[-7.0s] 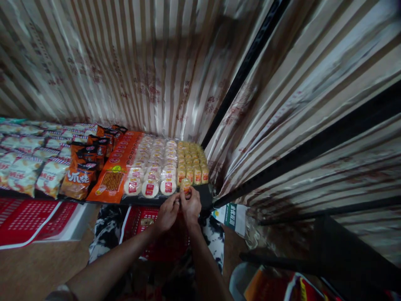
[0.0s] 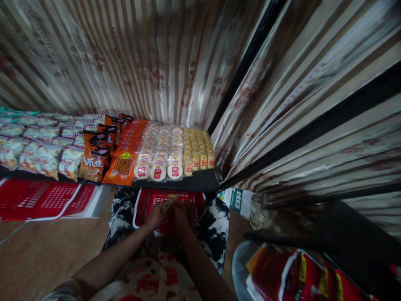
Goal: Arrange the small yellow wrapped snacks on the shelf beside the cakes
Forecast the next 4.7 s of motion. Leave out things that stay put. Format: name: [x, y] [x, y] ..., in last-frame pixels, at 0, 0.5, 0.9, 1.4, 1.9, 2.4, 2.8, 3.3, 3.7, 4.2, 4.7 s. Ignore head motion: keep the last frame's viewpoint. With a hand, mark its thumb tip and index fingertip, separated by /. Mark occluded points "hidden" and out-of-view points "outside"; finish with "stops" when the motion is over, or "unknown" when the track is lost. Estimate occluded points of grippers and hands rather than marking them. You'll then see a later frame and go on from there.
small yellow wrapped snack: [167, 205] [167, 206] [167, 206] [170, 205] [172, 205] [179, 200] [184, 197] [189, 193] [194, 189] [201, 179] [202, 172]
left hand: [170, 210]/[170, 203] [170, 212]/[171, 207] [172, 209]/[172, 211] [171, 211]/[173, 209] [173, 213]/[175, 208] [179, 208]/[182, 204] [183, 204]/[185, 199] [188, 200]/[185, 197] [188, 194]/[190, 191] [194, 187]/[197, 180] [194, 183]/[199, 175]
right hand: [172, 205]/[171, 199] [172, 205]/[171, 202] [174, 205]/[170, 201] [175, 206]/[175, 201] [176, 207]/[178, 201] [183, 206]/[186, 201] [185, 205]/[187, 199] [191, 200]/[192, 195] [197, 195]/[197, 190] [204, 184]/[203, 180] [203, 177]/[203, 174]

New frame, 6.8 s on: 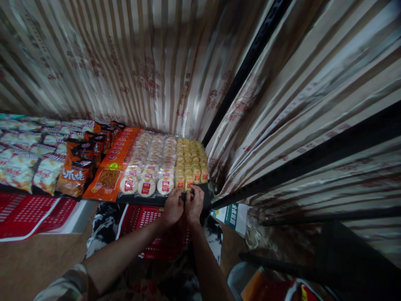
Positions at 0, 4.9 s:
left hand: [178, 201]/[185, 191] [155, 222]/[155, 224]
right hand: [191, 192]/[190, 186] [163, 227]/[157, 222]

